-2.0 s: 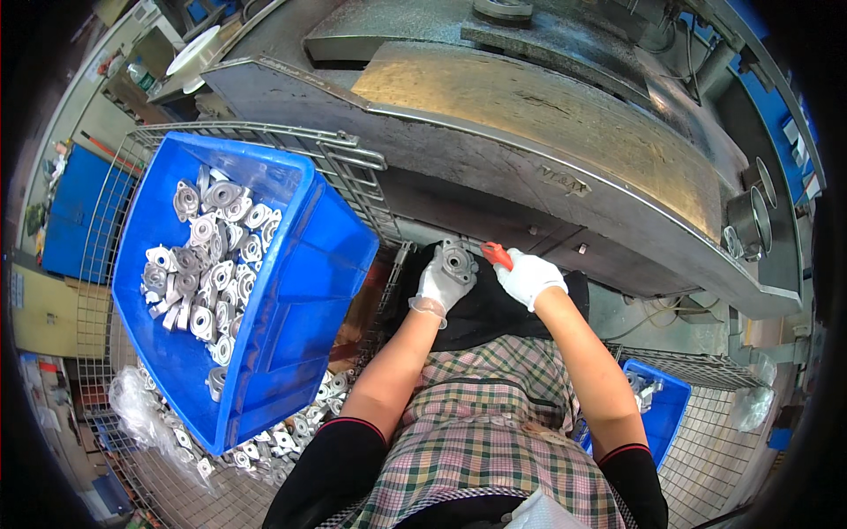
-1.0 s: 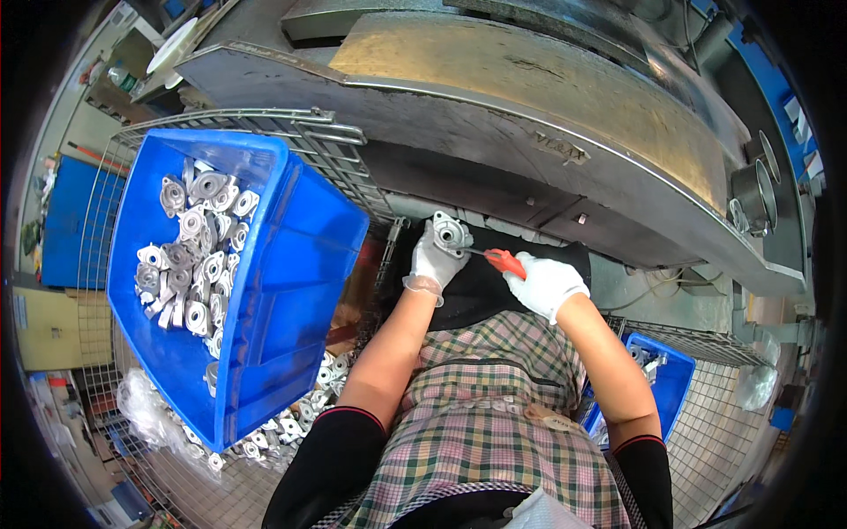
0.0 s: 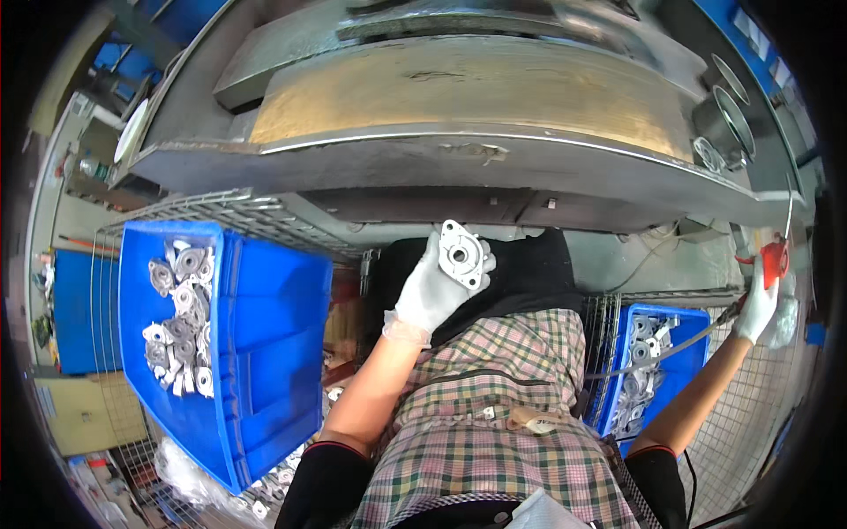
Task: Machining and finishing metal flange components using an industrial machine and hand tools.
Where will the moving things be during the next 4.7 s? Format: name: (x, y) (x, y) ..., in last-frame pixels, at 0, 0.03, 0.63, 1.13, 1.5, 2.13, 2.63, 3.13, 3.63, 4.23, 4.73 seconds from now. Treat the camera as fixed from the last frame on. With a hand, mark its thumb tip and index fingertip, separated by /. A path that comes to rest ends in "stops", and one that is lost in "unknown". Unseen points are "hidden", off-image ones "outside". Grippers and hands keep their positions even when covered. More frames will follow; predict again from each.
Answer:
red air blow gun: (774, 258) (778, 265) (756, 284) stops
silver metal flange: (461, 255) (467, 256) (576, 316) (663, 372) hidden hidden hidden hidden hidden hidden hidden
silver metal flange: outside outside outside outside outside outside outside (497, 96) stops
silver metal flange: hidden hidden hidden hidden hidden hidden (249, 277) (215, 272) (163, 142) outside outside
left hand: (430, 233)/(471, 235) (439, 232)/(479, 234) (586, 304)/(588, 292) (526, 228)/(516, 201) (346, 197)/(367, 144) (233, 322)/(234, 313) (264, 295)/(255, 282) (221, 274)/(223, 269) (135, 147)/(153, 131) (361, 6)/outside (344, 5)/outside
right hand: (752, 261)/(755, 254) (762, 264)/(766, 259) (580, 319)/(578, 302) (663, 366)/(661, 366) (619, 228)/(614, 215) outside outside (547, 119)/(541, 108) (571, 92)/(561, 83) stops

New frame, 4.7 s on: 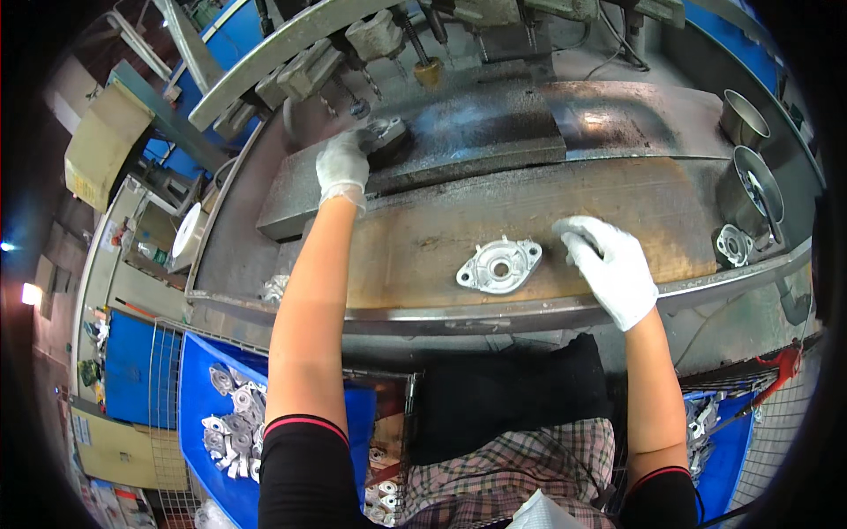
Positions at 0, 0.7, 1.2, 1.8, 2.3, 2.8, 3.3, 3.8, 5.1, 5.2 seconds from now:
red air blow gun: (786, 361) (786, 361) (786, 361) (790, 346) (549, 406) (514, 386) (516, 380) (488, 370) (486, 368) (480, 373)
silver metal flange: (500, 267) (502, 261) (503, 357) (459, 381) (455, 375) stops
left hand: (357, 147)/(366, 134) (471, 272)/(458, 235) (424, 322)/(468, 282) (438, 361)/(452, 372) (438, 362)/(453, 364) (438, 362)/(452, 363) (439, 361)/(456, 361) (436, 362)/(455, 353) (458, 377)/(458, 364) (467, 381)/(463, 369)
right hand: (571, 240)/(563, 227) (540, 251)/(539, 238) (535, 372)/(540, 347) (782, 351)/(786, 345) (560, 417)/(566, 413) (517, 398)/(531, 399) (519, 392)/(533, 393) (491, 382)/(507, 382) (480, 376)/(499, 382) (476, 376)/(493, 382)

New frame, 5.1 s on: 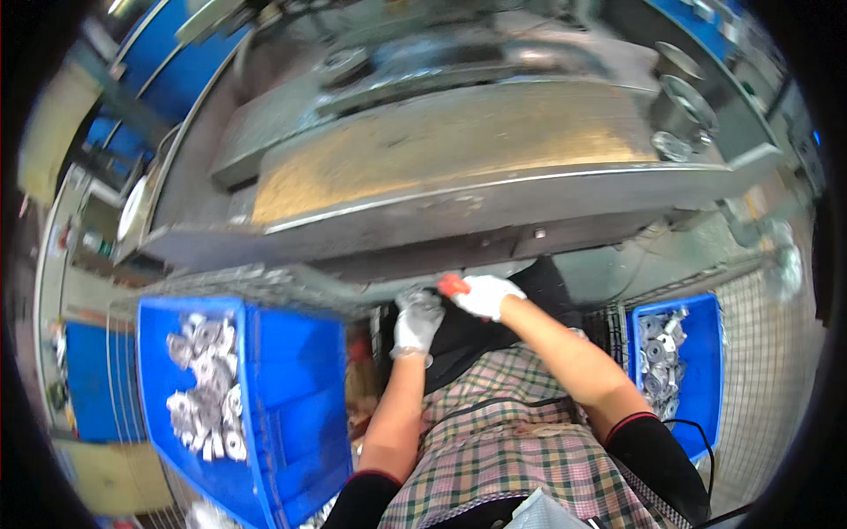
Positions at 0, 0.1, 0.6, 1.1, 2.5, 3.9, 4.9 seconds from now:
red air blow gun: (453, 284) (447, 290) (449, 303) (475, 313) (748, 252) stops
silver metal flange: (420, 300) (416, 305) (403, 300) (407, 300) (440, 144) (441, 146) (448, 144)
small dark brush: hidden hidden hidden hidden (696, 117) (706, 109) (573, 37)
left hand: (421, 312)/(418, 299) (430, 314)/(424, 303) (416, 299)/(415, 295) (386, 292)/(399, 287) (455, 160)/(449, 121) (453, 161)/(444, 121) (463, 158)/(449, 121)
right hand: (448, 293)/(466, 302) (444, 293)/(460, 302) (457, 315)/(463, 314) (483, 325)/(487, 323) (701, 146)/(707, 131) (719, 112)/(717, 108) (585, 29)/(582, 34)

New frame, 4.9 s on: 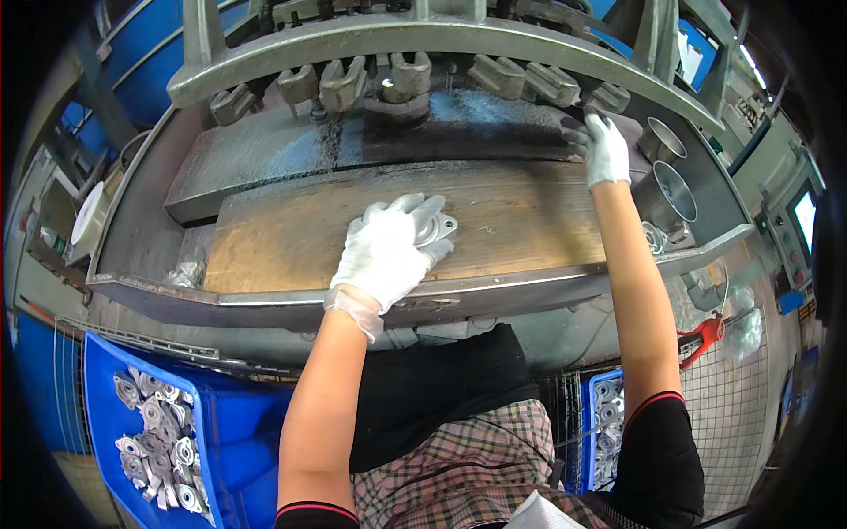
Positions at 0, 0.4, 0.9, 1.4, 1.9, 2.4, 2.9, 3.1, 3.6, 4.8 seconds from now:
silver metal flange: (429, 227) (431, 228) (432, 229) (432, 229) (432, 228) (436, 228) (438, 230) (439, 229) hidden (452, 219)
small dark brush: (572, 114) (558, 104) (547, 81) (545, 61) (530, 69) (488, 78) (448, 99) (416, 104) (338, 122) (681, 213)
left hand: (444, 246)/(432, 201) (445, 246)/(433, 201) (444, 247)/(434, 200) (445, 245)/(434, 201) (448, 246)/(435, 201) (449, 243)/(436, 202) (451, 244)/(439, 208) (451, 240)/(439, 209) (444, 238)/(429, 217) (458, 223)/(458, 175)
right hand: (588, 108)/(580, 111) (583, 104)/(572, 103) (578, 76)/(569, 74) (587, 71)/(578, 66) (558, 65)/(553, 64) (520, 81)/(517, 85) (471, 96)/(466, 97) (444, 96)/(438, 96) (362, 119)/(373, 121) (696, 236)/(700, 221)

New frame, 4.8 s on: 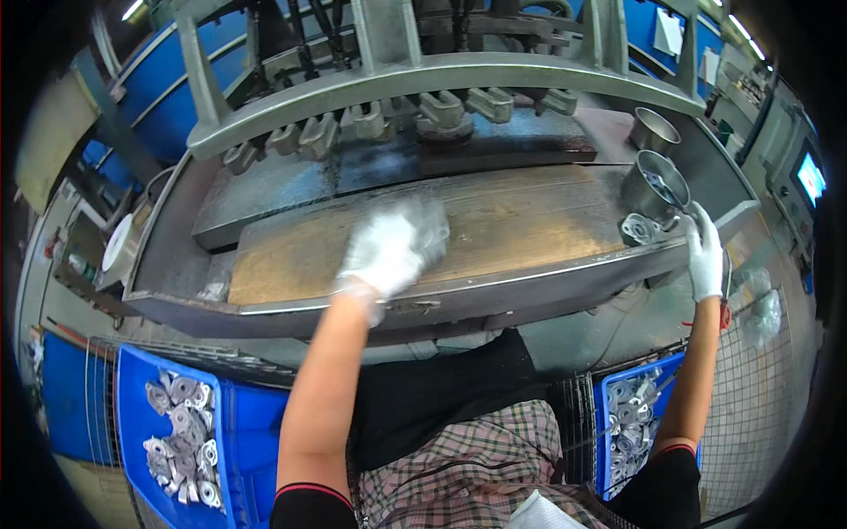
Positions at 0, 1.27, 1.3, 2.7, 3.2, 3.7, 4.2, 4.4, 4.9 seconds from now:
red air blow gun: (723, 315) (728, 292) (725, 289) (412, 392) (421, 386) (422, 385) (409, 391) (400, 374) (394, 370)
silver metal flange: (429, 231) (396, 359) (395, 362) (391, 373) stops
left hand: (434, 234)/(431, 192) (359, 341)/(404, 334) (360, 347)/(402, 340) (369, 370)/(384, 359) (367, 370)/(382, 360) (364, 370)/(379, 359) (369, 371)/(382, 360) (381, 372)/(384, 359) (380, 370)/(382, 359)
right hand: (689, 221)/(693, 205) (723, 312)/(720, 303) (724, 309)/(719, 300) (425, 400)/(438, 387) (435, 394)/(448, 381) (435, 392)/(448, 381) (423, 398)/(436, 384) (412, 381)/(427, 369) (406, 377)/(421, 365)

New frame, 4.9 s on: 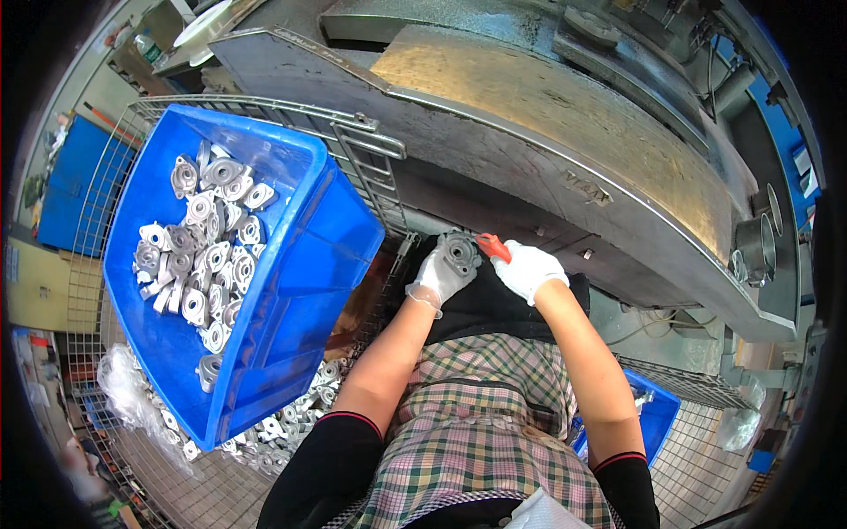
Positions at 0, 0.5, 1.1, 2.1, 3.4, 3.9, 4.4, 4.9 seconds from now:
red air blow gun: (492, 246) (497, 248) (503, 251) (742, 390) stops
silver metal flange: (459, 253) (458, 252) (455, 253) (569, 273) (611, 334) (667, 432) (603, 386) (594, 364)
left hand: (447, 241)/(459, 231) (437, 237)/(460, 236) (466, 268)/(461, 250) (564, 241)/(585, 255) (615, 296)/(623, 319) (608, 276)/(595, 278) (603, 392)/(606, 330) (597, 385)/(587, 314)

